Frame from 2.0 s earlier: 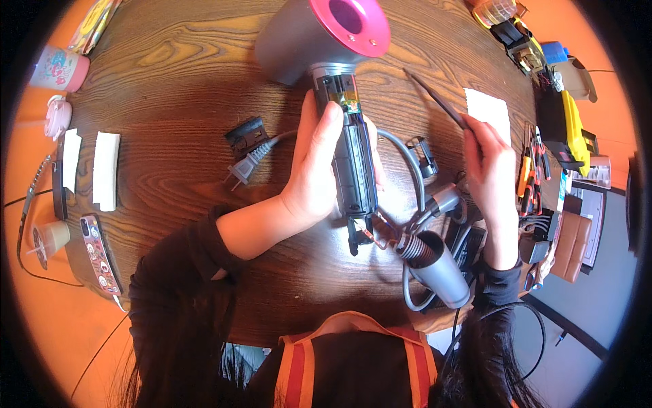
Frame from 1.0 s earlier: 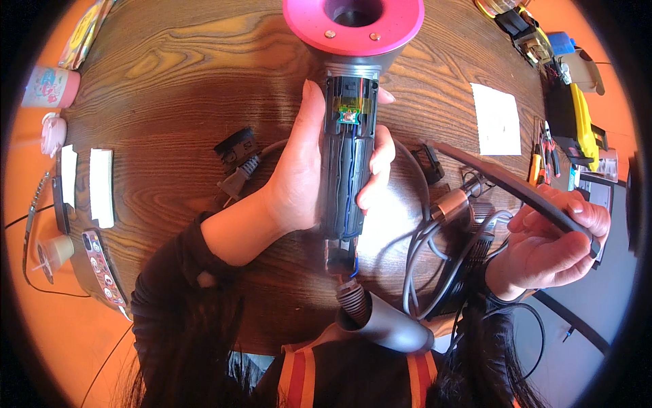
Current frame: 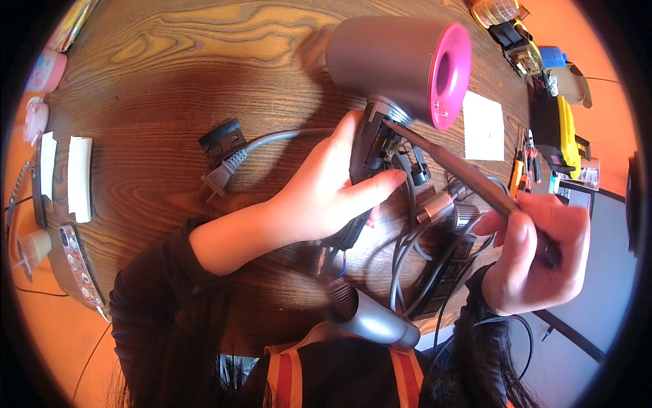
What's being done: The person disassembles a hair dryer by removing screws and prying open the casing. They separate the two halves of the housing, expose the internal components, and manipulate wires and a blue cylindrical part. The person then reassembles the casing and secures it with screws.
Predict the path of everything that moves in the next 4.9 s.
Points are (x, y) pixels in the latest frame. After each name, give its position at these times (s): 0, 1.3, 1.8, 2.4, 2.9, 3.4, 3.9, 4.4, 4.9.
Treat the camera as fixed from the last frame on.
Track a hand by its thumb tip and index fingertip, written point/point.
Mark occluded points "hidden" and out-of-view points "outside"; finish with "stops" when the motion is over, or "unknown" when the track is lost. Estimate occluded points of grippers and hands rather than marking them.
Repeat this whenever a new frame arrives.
gray and pink hair dryer: (381, 124) (370, 121) stops
black and blue precision screwdriver: (477, 184) (456, 146) (450, 143) (444, 136) (438, 131) (434, 125) (445, 137) (450, 145) (443, 139)
left hand: (393, 179)/(387, 128) (392, 163)/(359, 135) (394, 164)/(357, 134) (394, 161)/(357, 131) (395, 161)/(359, 135) (388, 161)/(364, 133) (394, 163)/(356, 137) stops
right hand: (518, 206)/(526, 203) (468, 143)/(438, 126) (477, 145)/(446, 117) (471, 157)/(435, 115) (474, 168)/(439, 118) (495, 157)/(466, 123) (465, 142)/(459, 132) (459, 150)/(460, 139) (458, 150)/(454, 130)

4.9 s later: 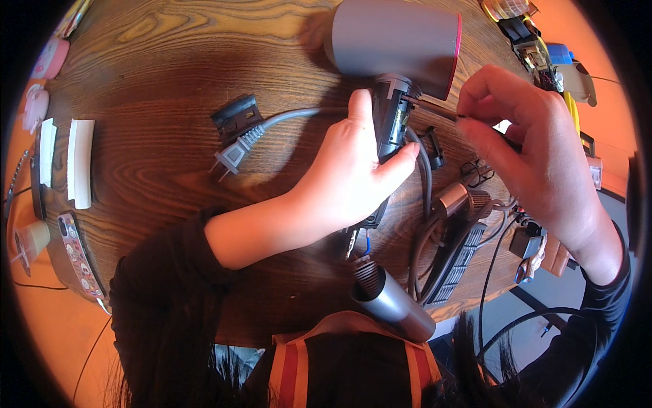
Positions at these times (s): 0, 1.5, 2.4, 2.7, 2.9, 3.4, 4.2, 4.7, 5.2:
gray and pink hair dryer: (391, 102) (378, 97) (372, 102) (375, 101) (372, 94) stops
black and blue precision screwdriver: (464, 122) (437, 105) (445, 106) (480, 111) (475, 106) (486, 104) (471, 104) stops
left hand: (414, 149)/(376, 121) (405, 140)/(368, 77) (397, 130)/(397, 87) (393, 129)/(392, 81) (391, 126)/(359, 71) (392, 127)/(359, 74) (388, 126)/(362, 73) stops
right hand: (477, 134)/(476, 114) (448, 158)/(437, 122) (478, 123)/(480, 81) (495, 125)/(504, 105) (503, 128)/(502, 97) (520, 100)/(507, 89) (503, 119)/(493, 107) (504, 112)/(490, 107) (505, 110)/(489, 105)

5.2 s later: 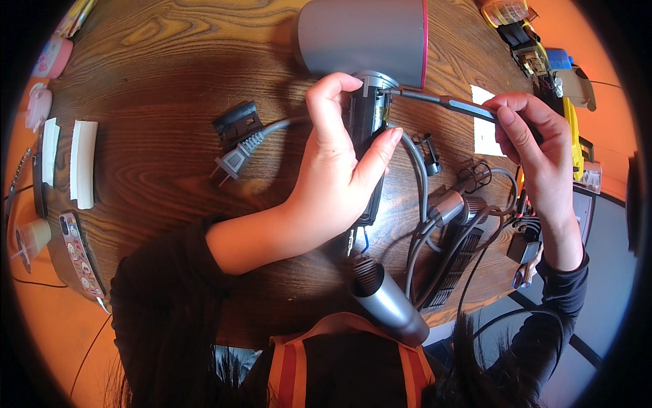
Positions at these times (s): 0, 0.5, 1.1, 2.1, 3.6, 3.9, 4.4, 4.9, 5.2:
right hand: (501, 116)/(485, 112) (498, 109)/(493, 95) (500, 116)/(493, 112) (496, 107)/(478, 110) (506, 114)/(493, 103) unknown

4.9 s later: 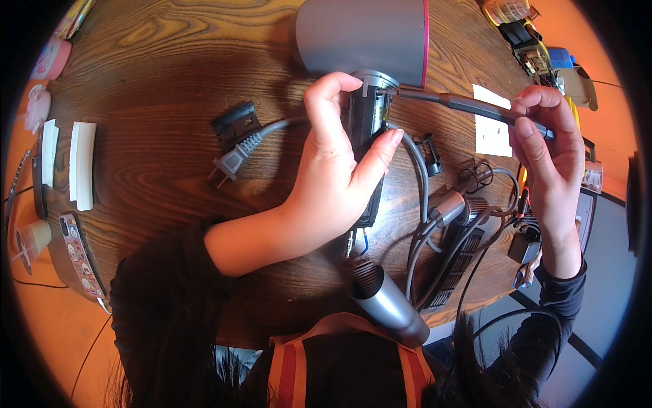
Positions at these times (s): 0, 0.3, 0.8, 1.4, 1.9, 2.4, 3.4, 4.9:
black and blue precision screwdriver: (473, 106) (469, 112) (473, 112) (473, 114) (467, 109) (467, 109) (465, 126) (471, 119)
right hand: (523, 112)/(520, 94) (511, 127)/(512, 97) (512, 120)/(513, 88) (518, 131)/(513, 109) (513, 123)/(504, 107) (513, 121)/(503, 106) (499, 157)/(505, 140) (539, 134)/(531, 100)

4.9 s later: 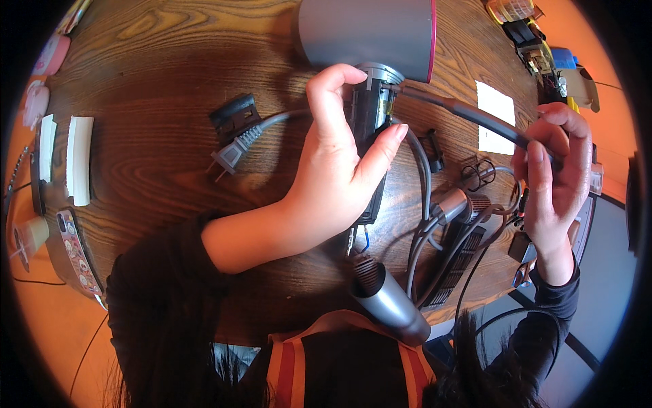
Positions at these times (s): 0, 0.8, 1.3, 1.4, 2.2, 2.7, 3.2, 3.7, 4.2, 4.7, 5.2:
black and blue precision screwdriver: (477, 116) (476, 113) (477, 110) (476, 109) (478, 107) (464, 117) (462, 112) (465, 116) (460, 118) (464, 116) (462, 121)
right hand: (545, 134)/(537, 99) (525, 138)/(515, 115) (526, 131)/(512, 110) (524, 131)/(511, 111) (528, 117)/(518, 91) (511, 115)/(497, 104) (492, 133)/(487, 127) (504, 119)/(482, 123) (500, 119)/(478, 122) (501, 120)/(480, 121) (496, 131)/(483, 118)

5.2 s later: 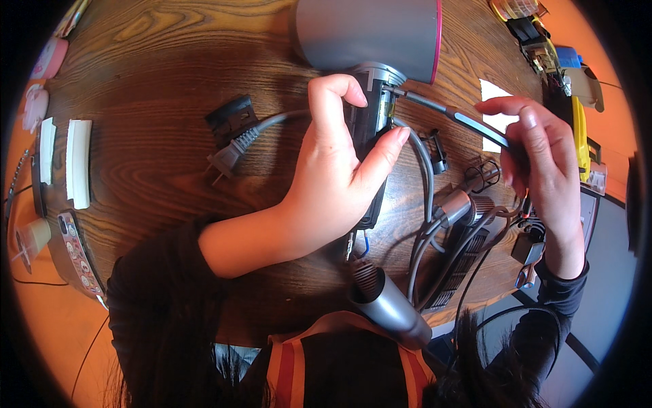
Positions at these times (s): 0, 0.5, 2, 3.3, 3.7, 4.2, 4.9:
gray and pink hair dryer: (376, 94) (376, 94) (378, 96) (350, 45) (340, 43) (368, 61) (374, 78)
black and blue precision screwdriver: (466, 120) (469, 110) (484, 120) (524, 164) (506, 119) (458, 104) (460, 111)
left hand: (399, 132)/(358, 98) (399, 133)/(359, 98) (399, 135)/(358, 100) (359, 81)/(342, 38) (316, 30)/(360, 35) (324, 44)/(404, 105) (350, 49)/(404, 57)
right hand: (501, 131)/(488, 117) (508, 118)/(504, 91) (504, 150)/(507, 117) (524, 182)/(524, 164) (506, 141)/(487, 131) (468, 131)/(470, 119) (436, 183)/(447, 149)

